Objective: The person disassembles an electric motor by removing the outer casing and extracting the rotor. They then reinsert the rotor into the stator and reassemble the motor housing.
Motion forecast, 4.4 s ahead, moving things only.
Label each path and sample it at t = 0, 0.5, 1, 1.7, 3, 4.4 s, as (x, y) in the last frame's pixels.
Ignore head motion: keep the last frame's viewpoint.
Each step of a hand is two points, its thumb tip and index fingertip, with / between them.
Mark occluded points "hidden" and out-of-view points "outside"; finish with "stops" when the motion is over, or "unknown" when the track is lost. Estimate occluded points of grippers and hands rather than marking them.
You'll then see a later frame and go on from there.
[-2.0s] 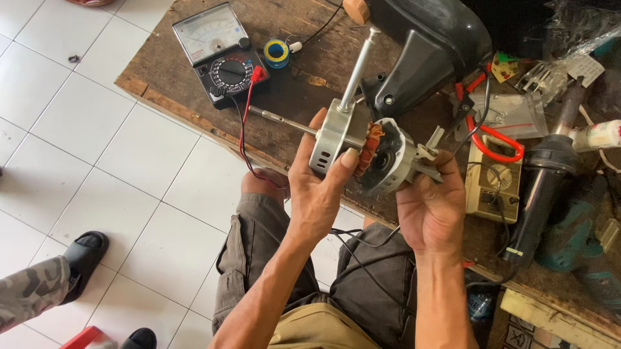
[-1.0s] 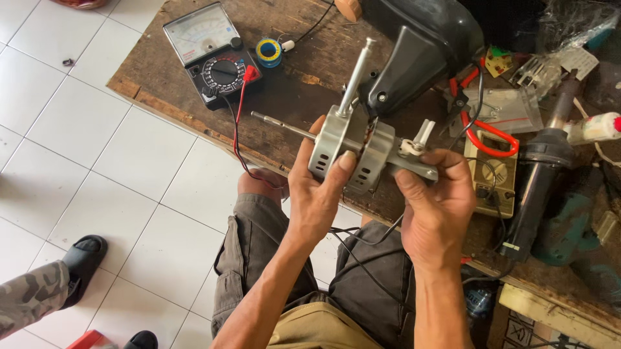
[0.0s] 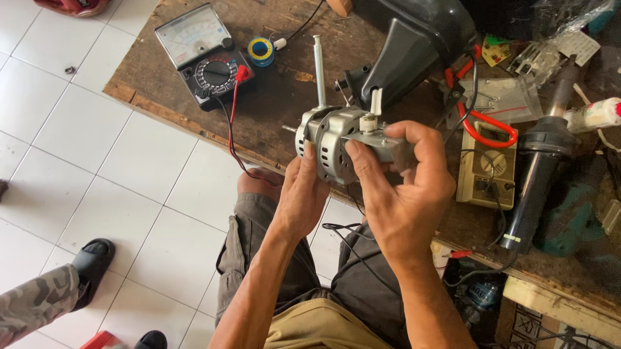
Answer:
silver motor end cover with rod: (310, 134) (304, 134) (337, 132) (372, 161) (392, 156) outside
motor body with copper stator coils: (344, 145) (337, 142) (350, 159) (359, 182) (341, 164) (370, 167)
rotor with steel shaft: (291, 129) (283, 124) (307, 94) (388, 155) (403, 149) (375, 144)
left hand: (317, 151)/(329, 174) (357, 166)/(316, 138) (334, 177)/(315, 115) (378, 206)/(357, 129) (367, 200)/(349, 139) (371, 156)/(378, 151)
right hand: (353, 145)/(384, 135) (363, 147)/(377, 131) (376, 162)/(383, 151) (404, 177)/(393, 149) (373, 210)/(419, 112) (556, 109)/(568, 47)

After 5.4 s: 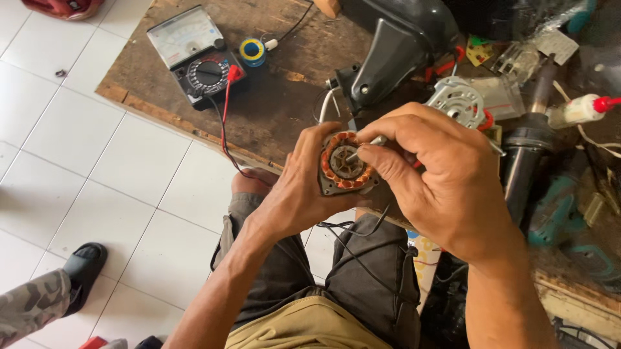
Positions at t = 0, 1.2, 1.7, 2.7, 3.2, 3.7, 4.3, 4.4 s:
left hand: (366, 199)/(342, 129) (343, 195)/(325, 129) (300, 177)/(301, 163) (355, 194)/(342, 133) stops
right hand: (361, 146)/(363, 137) (366, 165)/(372, 127) (380, 175)/(367, 155) (378, 180)/(372, 154) (357, 147)/(355, 134) (356, 142)/(368, 143) (358, 140)/(363, 140) (358, 140)/(363, 140)

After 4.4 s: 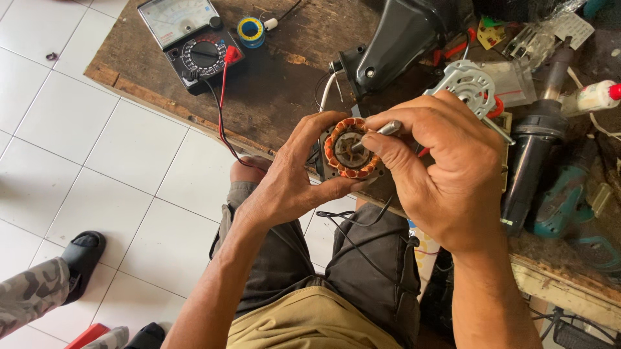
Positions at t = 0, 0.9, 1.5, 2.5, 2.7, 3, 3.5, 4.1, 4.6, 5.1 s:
right hand: (364, 126)/(370, 126) (359, 149)/(358, 143) (356, 150)/(359, 144) (356, 140)/(356, 137) stops

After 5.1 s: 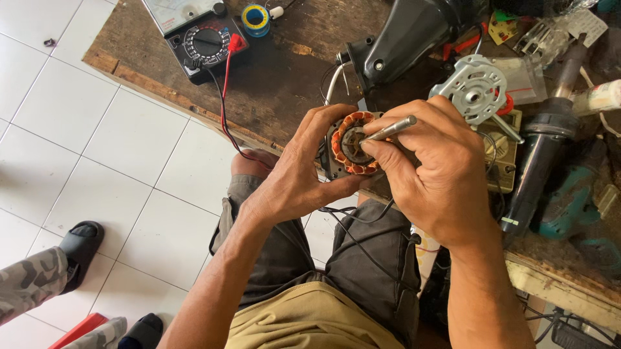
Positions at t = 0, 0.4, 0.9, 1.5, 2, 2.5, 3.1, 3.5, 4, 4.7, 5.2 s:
motor body with copper stator coils: (352, 145) (352, 145) (351, 145) (353, 144) (353, 144) (353, 138) (315, 118) (310, 108) (326, 107) (308, 100) (301, 80)
rotor with steel shaft: (368, 140) (367, 139) (367, 139) (368, 137) (369, 137) (356, 129) (288, 93) (303, 99) (345, 116) (335, 135) (332, 123)
left hand: (364, 178)/(356, 112) (368, 177)/(356, 111) (365, 178)/(356, 112) (361, 178)/(355, 112) (363, 176)/(354, 112) (359, 173)/(346, 104) (315, 139)/(298, 101) (326, 146)/(296, 84) (331, 133)/(328, 70) (324, 151)/(313, 106) (319, 121)/(295, 71)
right hand: (365, 134)/(366, 136) (366, 134)/(366, 134) (366, 138)/(364, 134) (360, 128)/(389, 136) (361, 131)/(384, 135) (393, 165)/(396, 143) (334, 167)/(355, 144) (332, 148)/(339, 134) (364, 158)/(375, 126) (357, 155)/(353, 150) (351, 140)/(354, 134)

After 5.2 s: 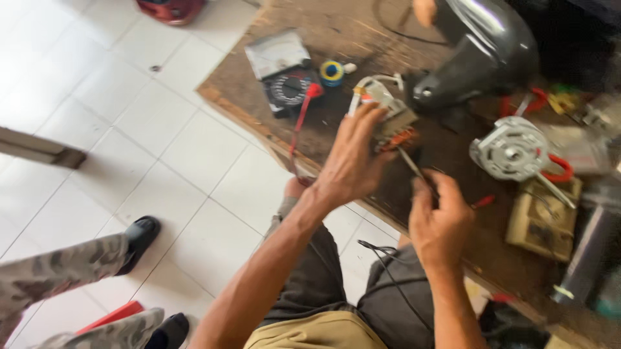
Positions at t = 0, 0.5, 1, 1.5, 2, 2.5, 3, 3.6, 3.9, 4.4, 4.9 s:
motor body with copper stator coils: (388, 116) (400, 109) (412, 112) (412, 112) (421, 109) (418, 107) (381, 122) (412, 123) stops
rotor with steel shaft: (407, 158) (426, 150) (435, 154) (436, 158) (438, 157) (434, 158) (399, 173) (424, 169) stops
left hand: (395, 153)/(385, 107) (410, 147)/(395, 105) (418, 151)/(408, 101) (417, 153)/(408, 97) (424, 148)/(412, 89) (423, 146)/(413, 89) (383, 165)/(371, 107) (418, 163)/(408, 102) (420, 158)/(413, 98) (417, 159)/(411, 101) (414, 158)/(410, 99)
right hand: (422, 177)/(426, 172) (444, 175)/(445, 183) (450, 177)/(444, 183) (461, 184)/(441, 198) (464, 179)/(445, 198) (446, 181)/(455, 185) (414, 197)/(414, 216) (438, 198)/(433, 201) (444, 196)/(430, 208) (437, 196)/(435, 199) (443, 203)/(431, 209)

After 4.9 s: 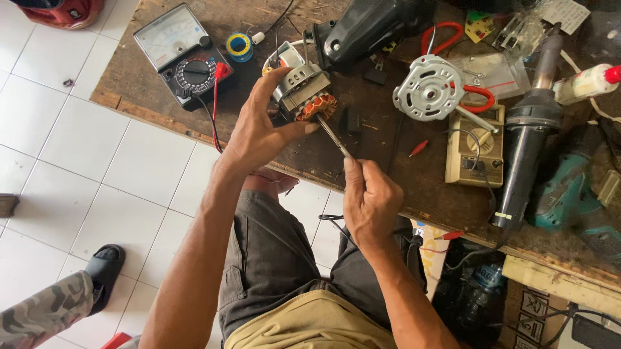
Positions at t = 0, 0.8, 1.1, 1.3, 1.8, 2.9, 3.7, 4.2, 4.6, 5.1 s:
motor body with copper stator coils: (303, 88) (304, 89) (304, 89) (305, 90) (304, 90) (304, 90) (297, 95) (290, 90) stops
rotor with steel shaft: (329, 131) (330, 133) (330, 133) (329, 133) (329, 133) (328, 134) (315, 125) (302, 114) (298, 110) (297, 109)
left hand: (314, 126)/(290, 68) (314, 127)/(292, 69) (316, 127)/(294, 69) (315, 128)/(293, 70) (316, 127)/(292, 68) (314, 128)/(292, 71) (295, 102)/(283, 68) (275, 86)/(272, 62) (271, 82)/(270, 61) (271, 81)/(271, 62)
right hand: (353, 161)/(347, 171) (347, 166)/(348, 168) (347, 164)/(349, 176) (346, 166)/(348, 175) (348, 164)/(355, 191) (342, 163)/(347, 164) (325, 160)/(334, 160) (308, 146)/(319, 142) (309, 137)/(318, 126) (306, 140)/(315, 129)

